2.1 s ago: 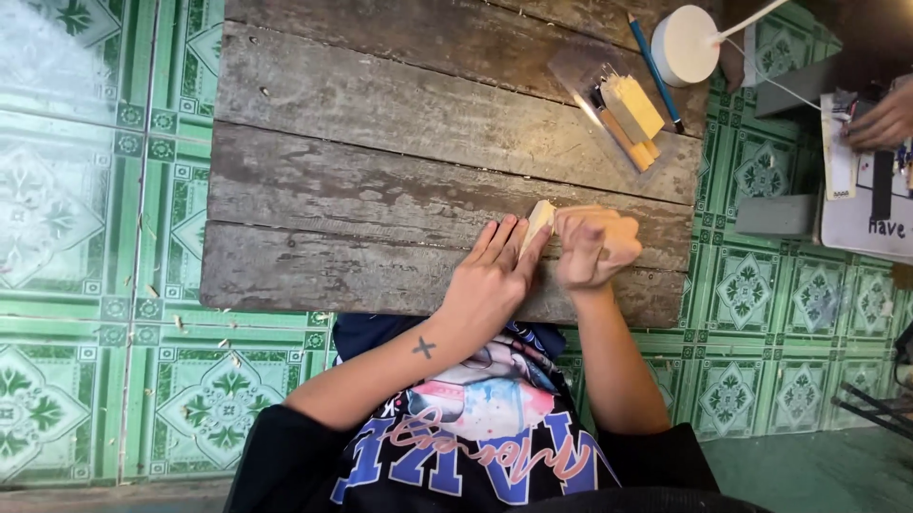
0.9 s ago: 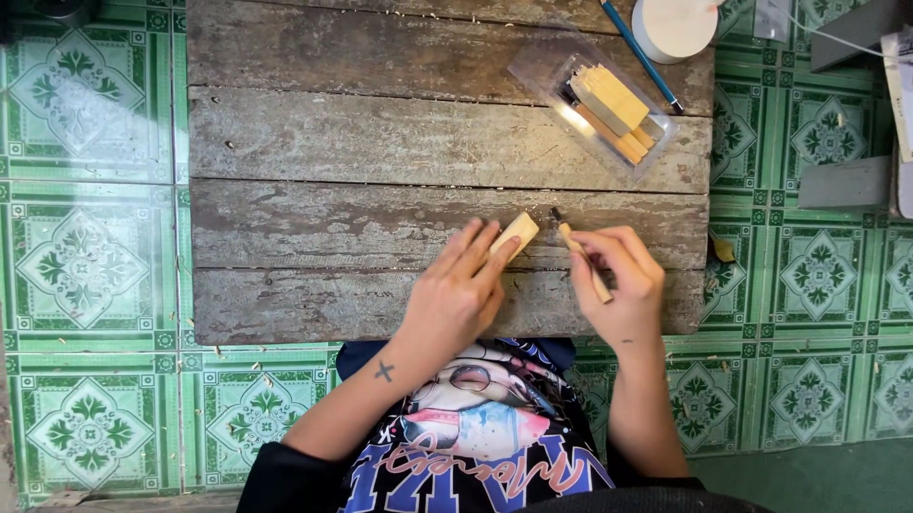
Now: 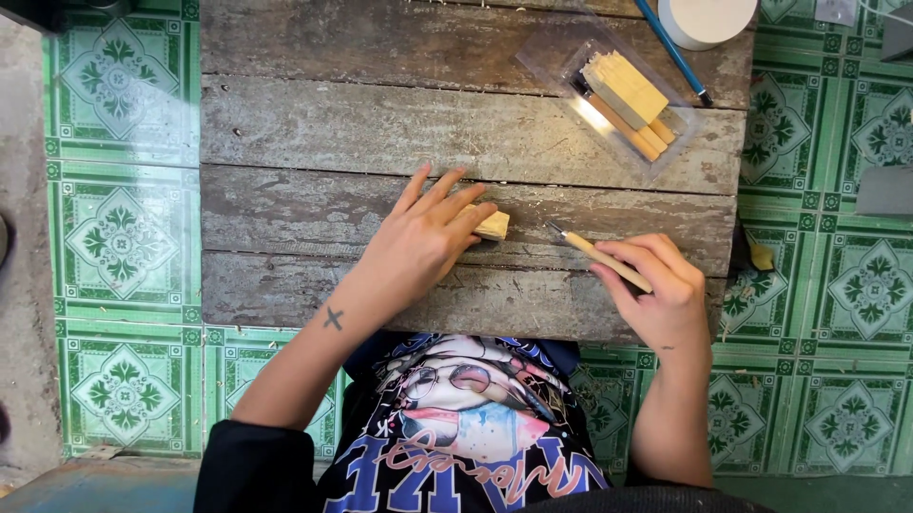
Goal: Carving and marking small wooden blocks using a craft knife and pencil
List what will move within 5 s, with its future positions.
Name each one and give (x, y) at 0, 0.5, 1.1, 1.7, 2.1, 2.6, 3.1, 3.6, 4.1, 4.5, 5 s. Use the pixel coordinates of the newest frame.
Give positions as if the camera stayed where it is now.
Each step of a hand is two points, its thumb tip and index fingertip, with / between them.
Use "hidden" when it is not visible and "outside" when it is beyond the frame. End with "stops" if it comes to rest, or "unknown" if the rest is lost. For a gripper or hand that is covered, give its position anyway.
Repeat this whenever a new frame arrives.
small pale wooden block: (476, 221) (471, 134) (445, 89) (442, 96) (448, 97) (449, 103) (456, 114) (457, 116) (445, 105) stops
wooden-handled carving knife: (599, 258) (591, 178) (537, 93) (535, 101) (534, 100) (533, 114) (546, 106) (543, 104) (563, 80) (491, 113) (490, 102)
left hand: (475, 238)/(493, 208) (459, 136)/(494, 121) (461, 131)/(462, 87) (443, 137)/(462, 95) (443, 130)/(461, 88) (436, 127)/(459, 93) (448, 145)/(462, 111) (450, 145)/(464, 113) (389, 75)/(390, 131) (385, 54)/(398, 97) (384, 59)/(397, 112)
right hand: (597, 259)/(596, 249) (545, 189)/(549, 187) (526, 82)/(508, 100) (514, 101)/(503, 123) (510, 102)/(500, 114) (495, 107)/(492, 119) (510, 102)/(510, 107) (504, 103)/(503, 113) (525, 81)/(548, 80) (485, 145)/(480, 117) (521, 112)/(528, 162)

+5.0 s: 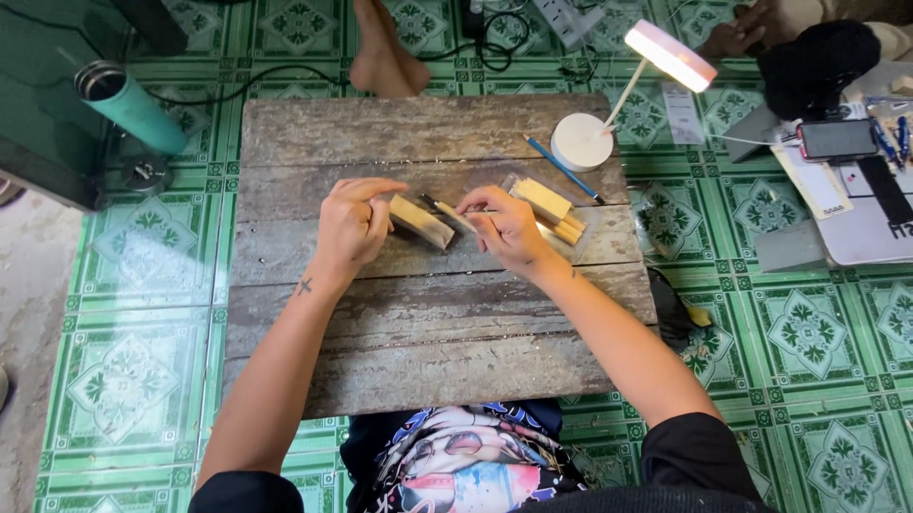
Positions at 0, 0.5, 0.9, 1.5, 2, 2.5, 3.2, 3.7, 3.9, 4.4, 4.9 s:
wooden-handled carving knife: (452, 215) (452, 215) (452, 215) (452, 215) (452, 215) (458, 220) (479, 207) (472, 201) (475, 210) (466, 213) (476, 211)
left hand: (376, 197)/(386, 229) (382, 199)/(405, 173) (389, 201)/(412, 175) (482, 295)/(487, 230) (467, 283)/(482, 246) (424, 253)/(423, 202) (401, 237)/(404, 207) (405, 241)/(411, 217) stops
right hand: (469, 216)/(481, 250) (476, 209)/(478, 243) (449, 288)/(429, 221) (444, 286)/(419, 278) (426, 297)/(401, 283) (469, 239)/(463, 222) (483, 198)/(487, 200) (490, 189)/(488, 188) (485, 195)/(484, 195) (480, 203)/(475, 200) (493, 202)/(492, 203)

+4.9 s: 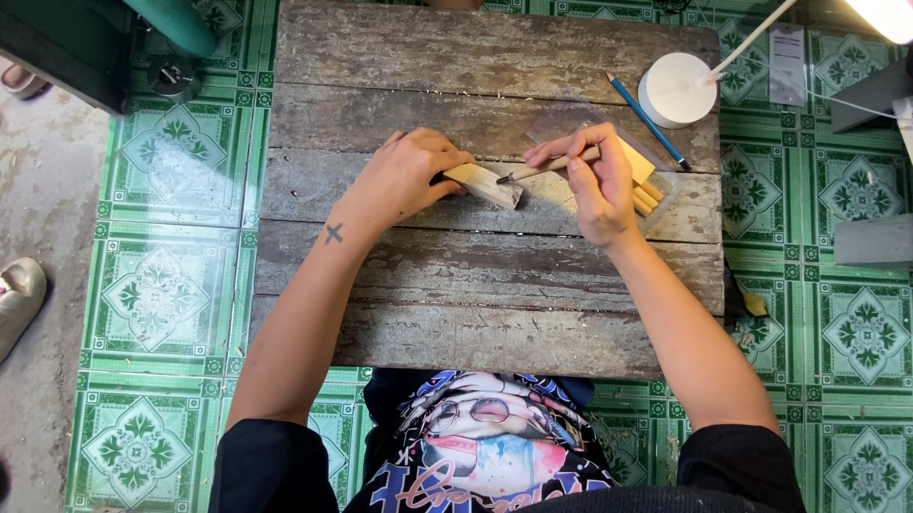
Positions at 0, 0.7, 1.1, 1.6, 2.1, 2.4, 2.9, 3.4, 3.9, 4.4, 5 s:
wooden-handled carving knife: (548, 165) (557, 172) (560, 177) (564, 179) (562, 183) (561, 184) (573, 178) (558, 194) (570, 189) (550, 191) (536, 182)
left hand: (458, 189)/(467, 164) (458, 189)/(466, 163) (458, 189)/(465, 164) (458, 187)/(467, 161) (458, 188)/(467, 162) (460, 189)/(467, 165) (454, 187)/(462, 167) (456, 192)/(463, 171) (455, 190)/(464, 168) (456, 196)/(468, 161) (487, 210)/(503, 169)
right hand: (572, 157)/(570, 158) (576, 162)/(578, 163) (566, 174)/(575, 173) (572, 175)/(579, 177) (565, 178)/(573, 184) (559, 181)/(563, 186) (576, 168)/(593, 169) (548, 185)/(564, 191) (554, 186)/(562, 189) (550, 179)/(558, 187) (556, 164)/(546, 182)

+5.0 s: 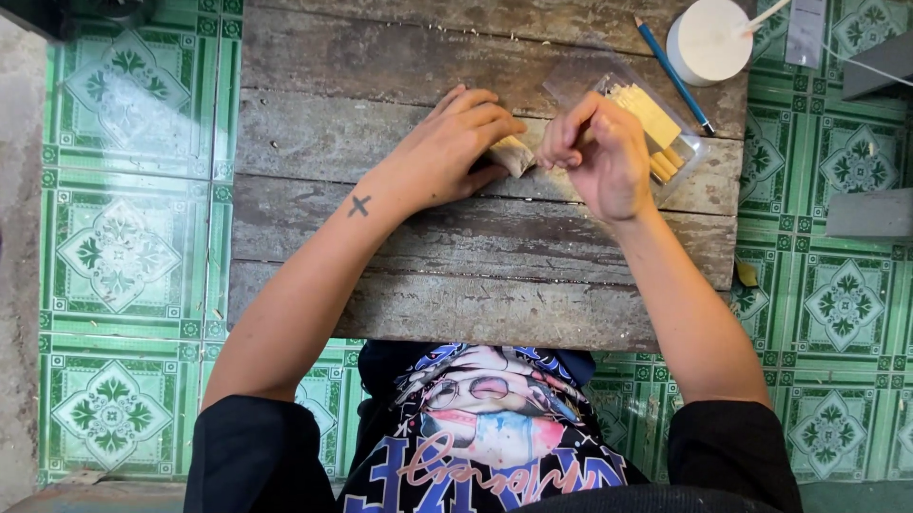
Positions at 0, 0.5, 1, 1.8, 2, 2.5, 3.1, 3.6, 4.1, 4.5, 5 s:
small pale wooden block: (504, 148) (495, 148) (499, 187) (514, 224) stops
wooden-handled carving knife: (566, 147) (573, 149) (580, 222) (556, 241) (542, 243) (532, 240) (524, 222) (530, 240) (530, 237) (527, 230) (524, 214)
left hand: (498, 174)/(520, 128) (487, 166)/(493, 135) (501, 235)/(490, 169) (515, 277)/(539, 247) (508, 280)/(533, 247) (509, 280)/(533, 248) (512, 282)/(531, 259) (513, 283)/(531, 259) (512, 284)/(530, 263) (513, 283)/(528, 269) (514, 283)/(529, 272)
right hand: (588, 126)/(573, 146) (570, 144)/(568, 145) (597, 249)/(574, 212) (572, 269)/(553, 233) (554, 266)/(541, 230) (546, 273)/(528, 234) (543, 268)/(520, 218) (557, 295)/(529, 237) (557, 297)/(531, 237) (554, 287)/(529, 226) (548, 267)/(522, 207)

